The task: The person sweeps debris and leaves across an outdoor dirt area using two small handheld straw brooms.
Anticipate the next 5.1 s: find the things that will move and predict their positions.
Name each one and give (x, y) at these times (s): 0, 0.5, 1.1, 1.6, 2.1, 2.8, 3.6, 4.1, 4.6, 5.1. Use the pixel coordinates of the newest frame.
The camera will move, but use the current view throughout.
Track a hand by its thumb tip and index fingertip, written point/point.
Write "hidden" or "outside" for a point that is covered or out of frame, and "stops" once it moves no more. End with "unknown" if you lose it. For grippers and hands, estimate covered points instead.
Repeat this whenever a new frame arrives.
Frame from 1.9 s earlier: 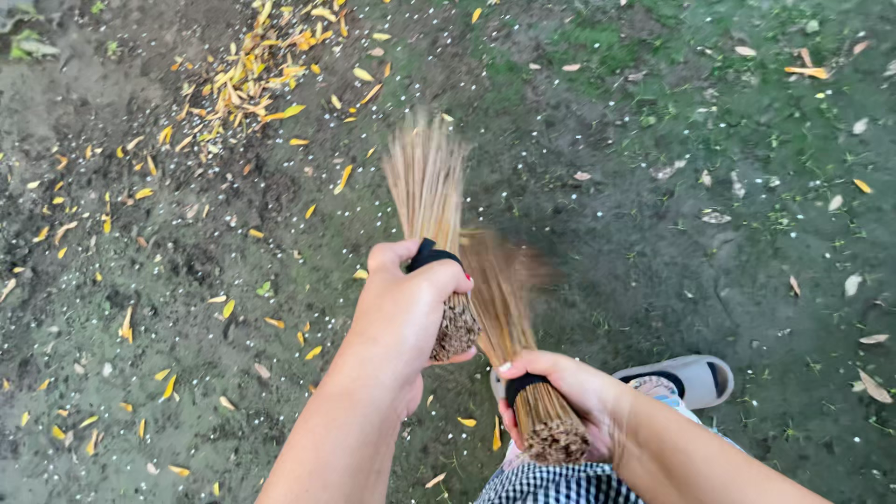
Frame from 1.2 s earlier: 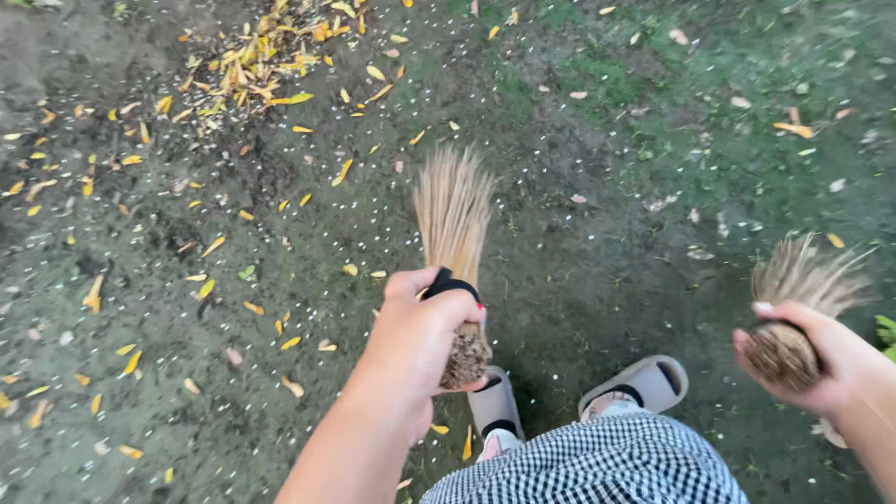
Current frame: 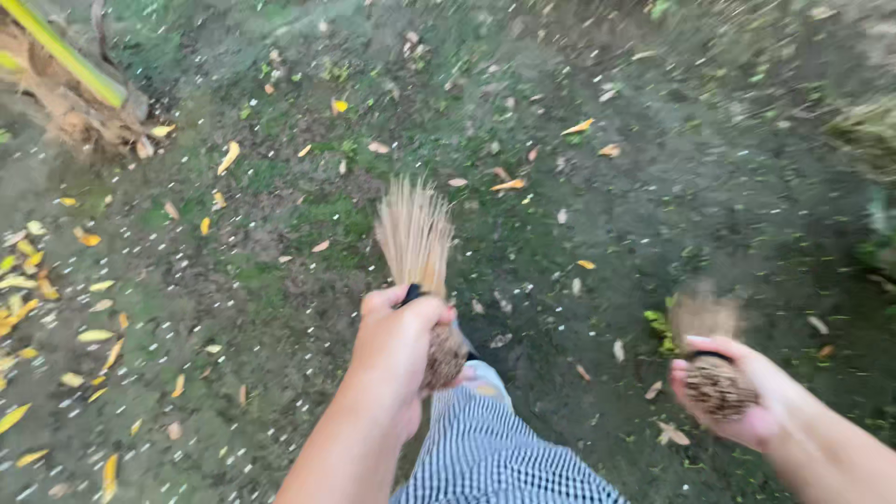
straw broom with black and silver band: (421, 273) (383, 140) (433, 183) (455, 170) (341, 263) (231, 210) (208, 146) (182, 225) (90, 306) (71, 331)
brown straw broom with black band: (711, 343) (609, 230) (610, 145) (699, 79) (498, 137) (423, 8) outside (155, 131) (210, 30) (71, 181)
left hand: (448, 301)/(418, 291) (413, 155)/(411, 160) (463, 190)/(452, 198) (467, 178)/(476, 180) (378, 242)/(363, 278) (248, 210)/(254, 217) (223, 142)/(235, 157) (188, 207)/(206, 234) (100, 303)/(122, 302) (77, 314)/(103, 321)
right hand: (691, 341)/(683, 360) (669, 256)/(657, 266) (621, 161)/(634, 174) (756, 50)/(762, 91) (474, 128)/(481, 139) outside/(444, 18) outside (155, 104)/(177, 118) (205, 16)/(231, 39) (80, 147)/(125, 170)

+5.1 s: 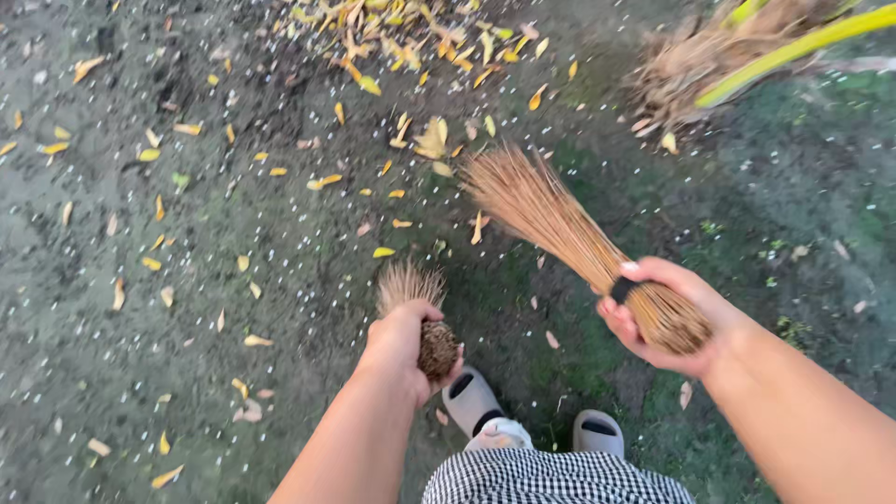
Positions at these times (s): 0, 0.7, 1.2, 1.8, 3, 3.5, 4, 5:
straw broom with black and silver band: (420, 301) (436, 248) (479, 225) (444, 298) (347, 307) (280, 344) (284, 376) (348, 356)
brown straw broom with black band: (585, 249) (680, 101) (678, 59) (600, 43) (698, 237) (358, 149) (367, 210) (437, 225)
left hand: (438, 310)/(433, 321) (424, 253)/(436, 258) (476, 231)/(489, 233) (454, 309)/(464, 304) (347, 310)/(363, 312) (272, 364)/(287, 359) (291, 379)/(309, 373) (364, 351)/(371, 357)
right hand: (630, 269)/(607, 300) (694, 94)/(686, 126) (683, 32)/(673, 65) (578, 7)/(571, 17) (688, 195)/(683, 219) (390, 131)/(401, 179) (364, 207)/(404, 232) (432, 201)/(437, 210)

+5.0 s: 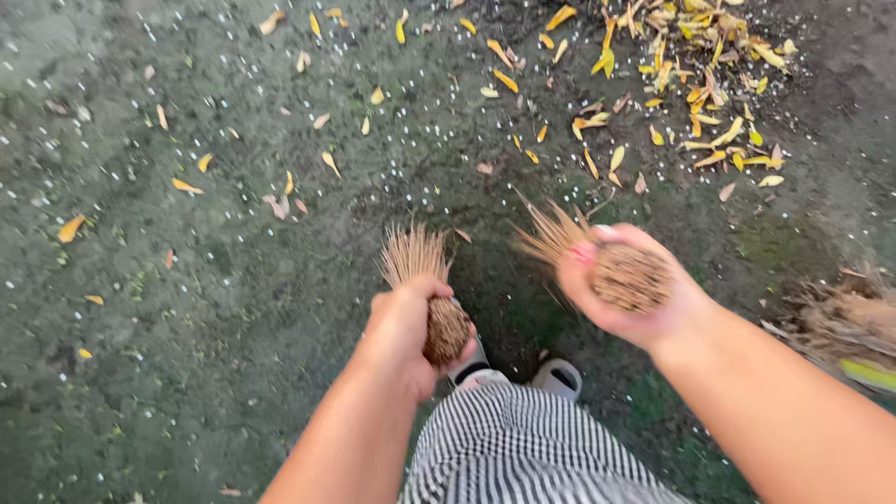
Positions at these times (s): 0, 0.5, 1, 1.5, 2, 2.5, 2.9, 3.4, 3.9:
straw broom with black and silver band: (424, 277) (405, 227) (484, 164) (556, 77) (561, 77) (567, 65) outside outside outside
brown straw broom with black band: (591, 255) (609, 307) (776, 212) (732, 113) (794, 93) (783, 85) (810, 149) outside outside
left hand: (442, 289)/(438, 295) (398, 231)/(407, 242) (467, 173)/(475, 183) (550, 58)/(552, 75) (555, 63)/(559, 79) (566, 46)/(567, 66) outside outside outside
right hand: (611, 235)/(602, 243) (643, 297)/(628, 337) (836, 280)/(809, 300) (735, 84)/(721, 99) (792, 104)/(781, 139) (872, 123)/(797, 147) (829, 128)/(794, 166) outside outside

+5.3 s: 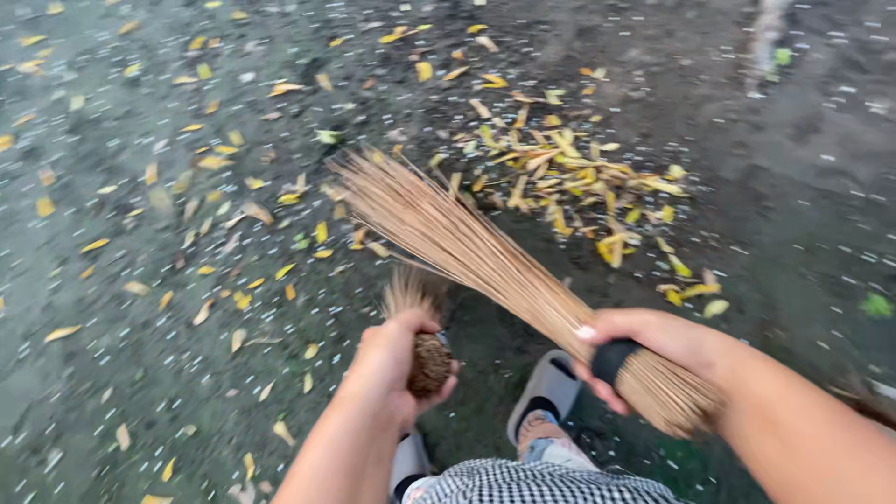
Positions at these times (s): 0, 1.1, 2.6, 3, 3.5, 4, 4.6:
straw broom with black and silver band: (419, 319) (462, 252) (454, 182) (438, 205) (473, 186) (471, 198) (420, 181)
brown straw broom with black band: (529, 294) (750, 333) (851, 307) (584, 244) (784, 254) (614, 207) (648, 179)
pile of yellow leaves: (574, 175) (582, 152) (535, 38) (535, 38) (535, 38) (513, 33) (445, 76)
left hand: (434, 327)/(432, 334) (449, 260)/(457, 270) (466, 185)/(459, 198) (451, 210)/(444, 220) (481, 189)/(480, 201) (478, 205)/(476, 219) (423, 189)/(427, 201)
right hand: (591, 339)/(593, 369) (814, 375)/(781, 398) (880, 321)/(829, 345) (567, 254)/(565, 271) (799, 288)/(792, 321) (654, 239)/(654, 266) (642, 184)/(642, 206)

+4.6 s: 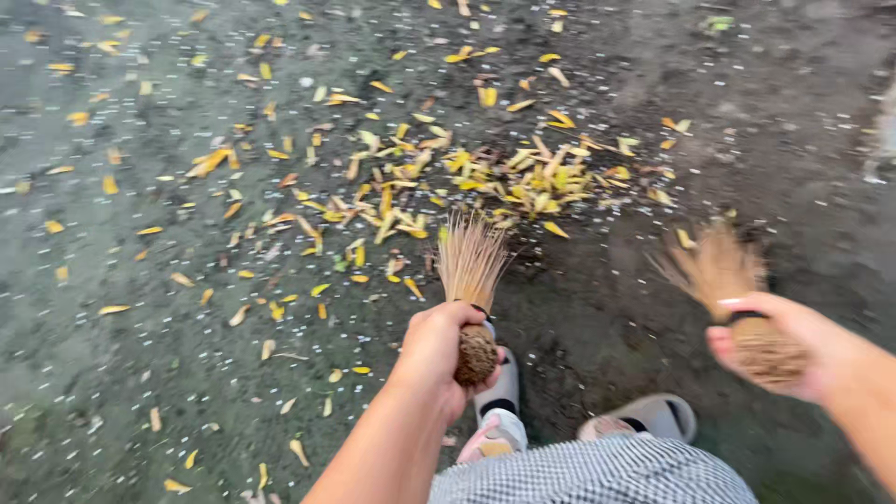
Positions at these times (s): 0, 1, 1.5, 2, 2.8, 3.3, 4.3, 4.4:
straw broom with black and silver band: (470, 294) (364, 339) (372, 290) (488, 206) (555, 195) (574, 170) (527, 106) (519, 108)
brown straw broom with black band: (735, 301) (458, 301) (530, 236) (741, 256) (861, 217) (887, 134) (828, 68) (848, 59)
pile of yellow leaves: (518, 179) (407, 168) (415, 161) stops
left hand: (473, 307)/(475, 318) (383, 342)/(384, 354) (382, 302)/(385, 312) (485, 207)/(492, 223) (559, 183)/(555, 198) (557, 155)/(566, 166) (517, 98)/(528, 111) (508, 99)/(519, 111)
right hand: (727, 306)/(721, 329) (471, 321)/(473, 347) (526, 240)/(529, 260) (830, 277)/(721, 293) (834, 195)/(817, 222) outside outside/(892, 106) outside/(885, 85)

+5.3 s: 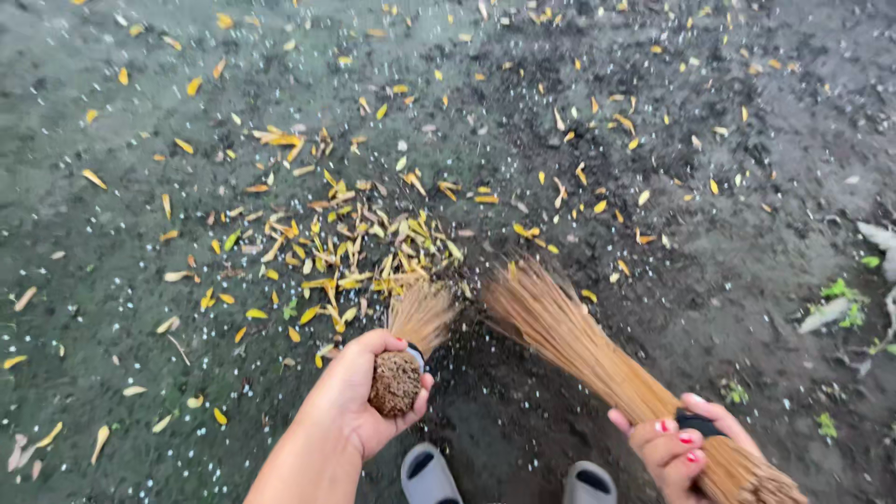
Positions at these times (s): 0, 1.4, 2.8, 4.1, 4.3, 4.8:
straw broom with black and silver band: (410, 343) (467, 248) outside outside outside outside
brown straw broom with black band: (627, 385) (568, 213) (403, 372) (143, 441) outside (216, 409)
left hand: (400, 340)/(409, 351) (484, 285)/(482, 272) outside outside outside outside
right hand: (682, 392)/(605, 407) (606, 198)/(587, 235) (415, 391)/(428, 402) (138, 445)/(169, 460) outside (211, 398)/(243, 402)

